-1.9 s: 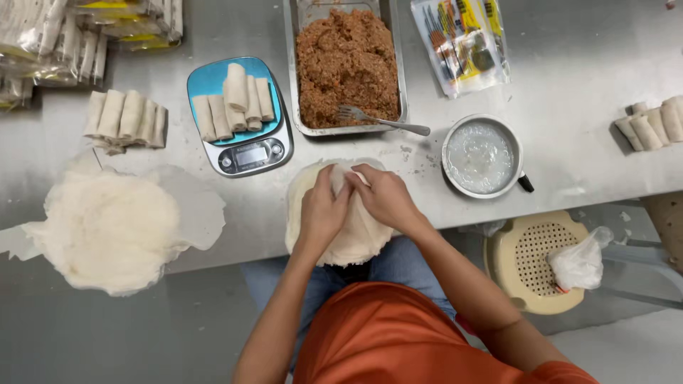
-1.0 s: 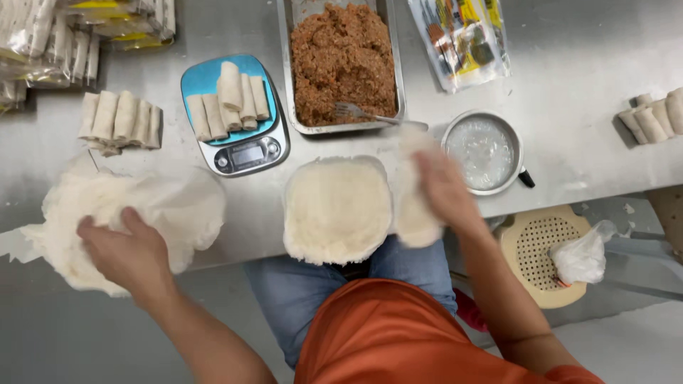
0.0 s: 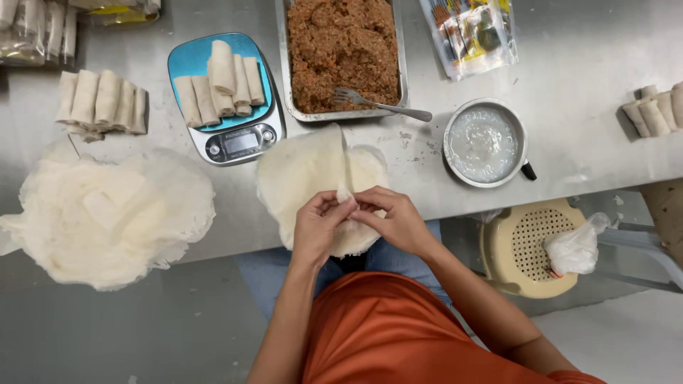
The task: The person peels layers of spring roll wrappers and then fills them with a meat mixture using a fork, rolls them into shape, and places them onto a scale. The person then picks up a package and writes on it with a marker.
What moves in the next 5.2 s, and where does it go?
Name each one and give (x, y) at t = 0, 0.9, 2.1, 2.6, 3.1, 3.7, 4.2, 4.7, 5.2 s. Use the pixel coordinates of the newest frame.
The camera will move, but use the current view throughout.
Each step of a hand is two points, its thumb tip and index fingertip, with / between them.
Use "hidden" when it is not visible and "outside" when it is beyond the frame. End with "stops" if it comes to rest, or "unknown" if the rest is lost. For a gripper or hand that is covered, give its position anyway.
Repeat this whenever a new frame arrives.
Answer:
thin spring roll wrapper: (306, 181) (338, 195) (323, 201) (171, 260) (297, 186) (305, 189) stops
left hand: (353, 207)/(347, 200) (331, 187)/(335, 175) (288, 172)/(295, 171) (65, 252)/(92, 217) (309, 178)/(314, 167) (360, 219)/(355, 208) (352, 211)/(352, 201) (359, 219)/(353, 210) (353, 221)/(351, 215)
right hand: (353, 222)/(350, 202) (368, 188)/(359, 167) (331, 187)/(323, 166) (313, 206)/(308, 166) (378, 157)/(352, 162) (365, 210)/(358, 199) (361, 215)/(359, 203) (366, 212)/(362, 205) (362, 215)/(352, 209)

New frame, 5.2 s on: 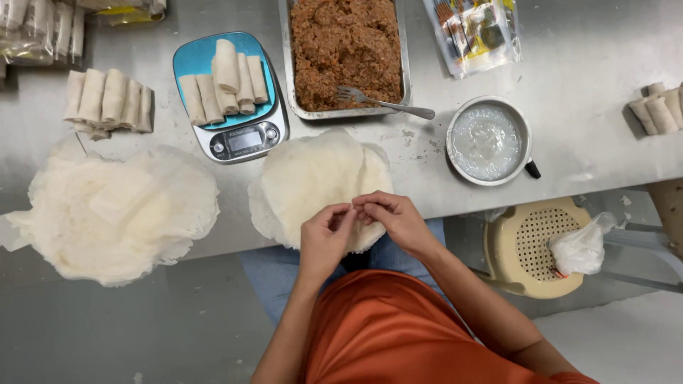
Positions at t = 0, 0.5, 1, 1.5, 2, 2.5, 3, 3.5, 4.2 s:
thin spring roll wrapper: (309, 187) (313, 189) (322, 189) (317, 189) (313, 189) (313, 190) (326, 200) (331, 202) (345, 209)
left hand: (356, 219)/(354, 214) (351, 211)/(358, 208) (382, 291)/(369, 302) (374, 204)/(371, 193) (353, 195)/(355, 197) (352, 192)/(350, 192) (334, 198)/(336, 186) (349, 195)/(337, 189) (324, 206)/(331, 194)
right hand: (365, 213)/(355, 207) (359, 227)/(357, 207) (396, 204)/(391, 194) (376, 203)/(370, 190) (379, 195)/(372, 194) (374, 192)/(373, 176) (387, 194)/(383, 181) (370, 179)/(361, 180) (377, 185)/(372, 187)

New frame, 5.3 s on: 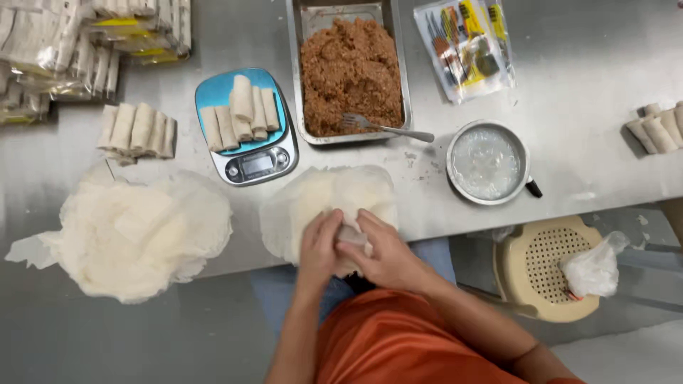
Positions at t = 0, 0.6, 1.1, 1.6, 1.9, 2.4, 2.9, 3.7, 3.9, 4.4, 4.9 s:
stack of spring roll wrappers: (344, 213) (341, 223) (342, 220) (329, 215) (330, 215) (330, 218) (333, 221) (327, 220) (243, 254) (341, 203) (350, 217)
thin spring roll wrapper: (336, 219) (178, 226) (177, 218) stops
left hand: (284, 209)/(285, 210) (158, 259)/(115, 246) (214, 320)/(211, 299) (358, 240)/(359, 240) (369, 238)/(371, 236) (363, 227)/(360, 219) (363, 226)/(361, 228) (290, 190)/(281, 203) (179, 217)/(185, 225) (287, 227)/(272, 157) (340, 218)/(347, 170)
right hand: (339, 253)/(353, 249) (379, 199)/(381, 192) (401, 210)/(391, 209) (374, 232)/(362, 230) (373, 239)/(372, 222) (366, 232)/(367, 222) (387, 220)/(377, 210) (376, 181)/(382, 194) (379, 184)/(384, 196) (380, 185)/(379, 181) (372, 206)/(384, 211)

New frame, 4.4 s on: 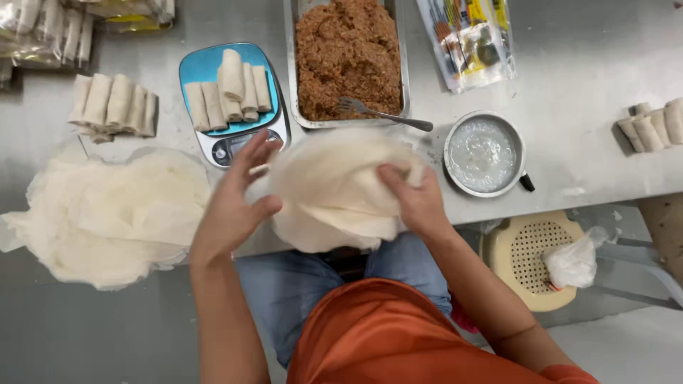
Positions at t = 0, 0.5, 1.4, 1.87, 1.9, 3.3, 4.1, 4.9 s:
stack of spring roll wrappers: (341, 190) (350, 204) (348, 196) (319, 189) (317, 189) (323, 202) (345, 212) (217, 236)
thin spring roll wrapper: hidden hidden hidden hidden hidden hidden (367, 185) (338, 184)
left hand: (284, 213)/(267, 138) (335, 205)/(344, 155) (360, 247)/(349, 229) (363, 204)/(353, 190) (371, 202)/(355, 186) (352, 213)/(343, 198) (331, 202)/(331, 186) (150, 209)/(164, 198)
right hand: (379, 173)/(377, 168) (368, 194)/(380, 200) (398, 206)/(396, 192) (374, 190)/(372, 188) (369, 193)/(367, 191) (352, 205)/(356, 182) (364, 177)/(366, 165) (368, 164)/(370, 162)

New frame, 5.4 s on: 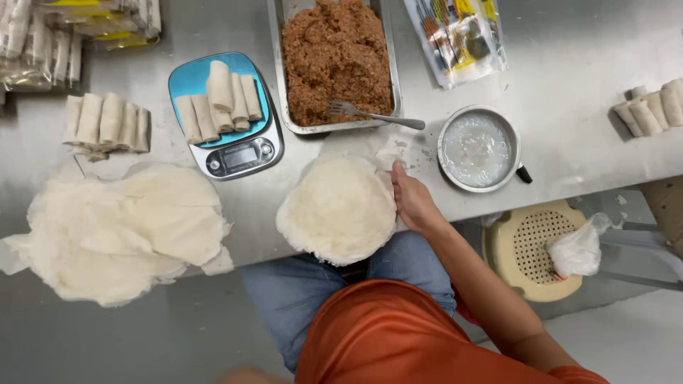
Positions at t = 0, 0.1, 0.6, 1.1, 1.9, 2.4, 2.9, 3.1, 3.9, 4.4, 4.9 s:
stack of spring roll wrappers: (337, 208) (337, 208) (336, 210) (326, 208) (347, 195) (340, 191) (340, 191) (340, 190) (340, 184) (348, 200) (345, 205)
right hand: (398, 170)/(377, 181) (406, 175)/(385, 187) (397, 200)/(394, 195) (378, 212)/(373, 213) (400, 215)/(394, 215) (377, 225)/(371, 218) (381, 227)/(380, 224) (382, 217)/(382, 219) (370, 209)/(382, 189) (392, 193)/(394, 177) (373, 179)/(363, 170)

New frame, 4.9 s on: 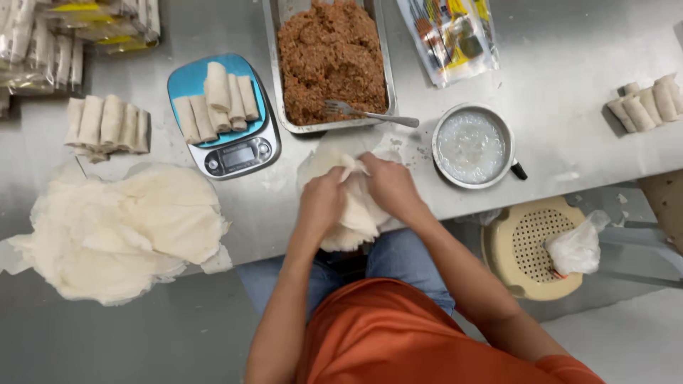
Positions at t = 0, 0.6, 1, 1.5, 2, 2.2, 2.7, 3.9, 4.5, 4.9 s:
stack of spring roll wrappers: (344, 203) (261, 203) (302, 191) (314, 184) (312, 182) (312, 182) (307, 182) (340, 193) (357, 186) (357, 189)
thin spring roll wrapper: hidden hidden hidden hidden hidden hidden hidden (333, 193) (321, 191) (175, 224)
left hand: (342, 193)/(346, 176) (203, 199)/(198, 189) (315, 188)/(317, 170) (349, 206)/(350, 198) (355, 207)/(357, 200) (356, 207)/(358, 203) (353, 194)/(356, 196) (319, 196)/(325, 184) (299, 170)/(305, 177) (114, 204)/(124, 178)
right hand: (371, 176)/(361, 168) (332, 196)/(336, 161) (365, 155)/(345, 160) (369, 201)/(369, 193) (365, 205)/(362, 191) (366, 199)/(367, 187) (356, 197)/(360, 183) (367, 175)/(361, 168) (360, 166)/(370, 142) (330, 200)/(330, 162)

